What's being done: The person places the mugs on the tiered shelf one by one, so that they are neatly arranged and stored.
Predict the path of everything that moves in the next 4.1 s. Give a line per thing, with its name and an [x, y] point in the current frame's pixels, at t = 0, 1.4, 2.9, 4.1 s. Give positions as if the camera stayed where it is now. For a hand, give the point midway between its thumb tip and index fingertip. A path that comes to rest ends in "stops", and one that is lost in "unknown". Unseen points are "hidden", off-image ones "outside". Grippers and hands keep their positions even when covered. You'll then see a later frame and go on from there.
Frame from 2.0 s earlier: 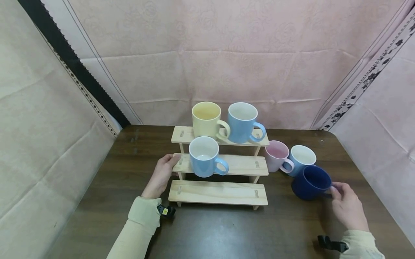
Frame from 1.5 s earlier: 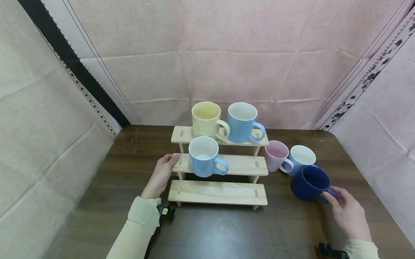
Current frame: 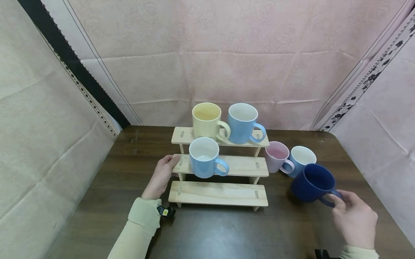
dark blue mug: [313, 183] [262, 165] [244, 158] [243, 157]
right hand: [333, 193] [280, 169] [258, 163] [288, 166]

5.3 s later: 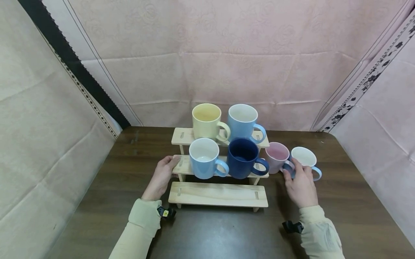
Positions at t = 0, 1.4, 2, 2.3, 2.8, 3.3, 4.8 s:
pink mug: [277, 158] [279, 161] [280, 166] [281, 169] [292, 173] [294, 182] [215, 199]
right hand: [288, 165] [285, 170] [288, 173] [293, 176] [308, 181] [312, 191] [229, 207]

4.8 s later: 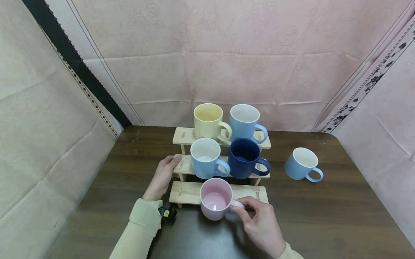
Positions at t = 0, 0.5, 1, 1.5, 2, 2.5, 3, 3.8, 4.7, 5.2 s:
pink mug: [216, 199] [209, 195] [207, 194] stops
light blue mug with white inside: [302, 164] [302, 164] [302, 164] [302, 164] [302, 164] [302, 164] [302, 164] [302, 164] [303, 167] [301, 176]
right hand: [230, 207] [221, 205] [219, 205] [217, 204] [226, 200] [278, 177] [300, 163] [308, 165] [312, 175] [314, 184]

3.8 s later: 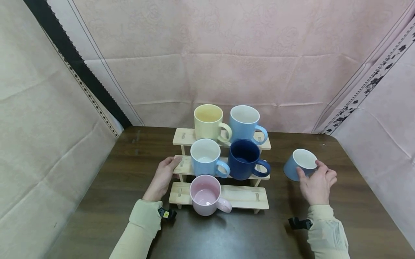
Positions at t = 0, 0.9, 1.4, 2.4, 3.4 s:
light blue mug with white inside: [300, 164] [302, 168] [301, 176] [278, 197] [249, 194]
right hand: [308, 166] [312, 177] [314, 185] [291, 208] [263, 204]

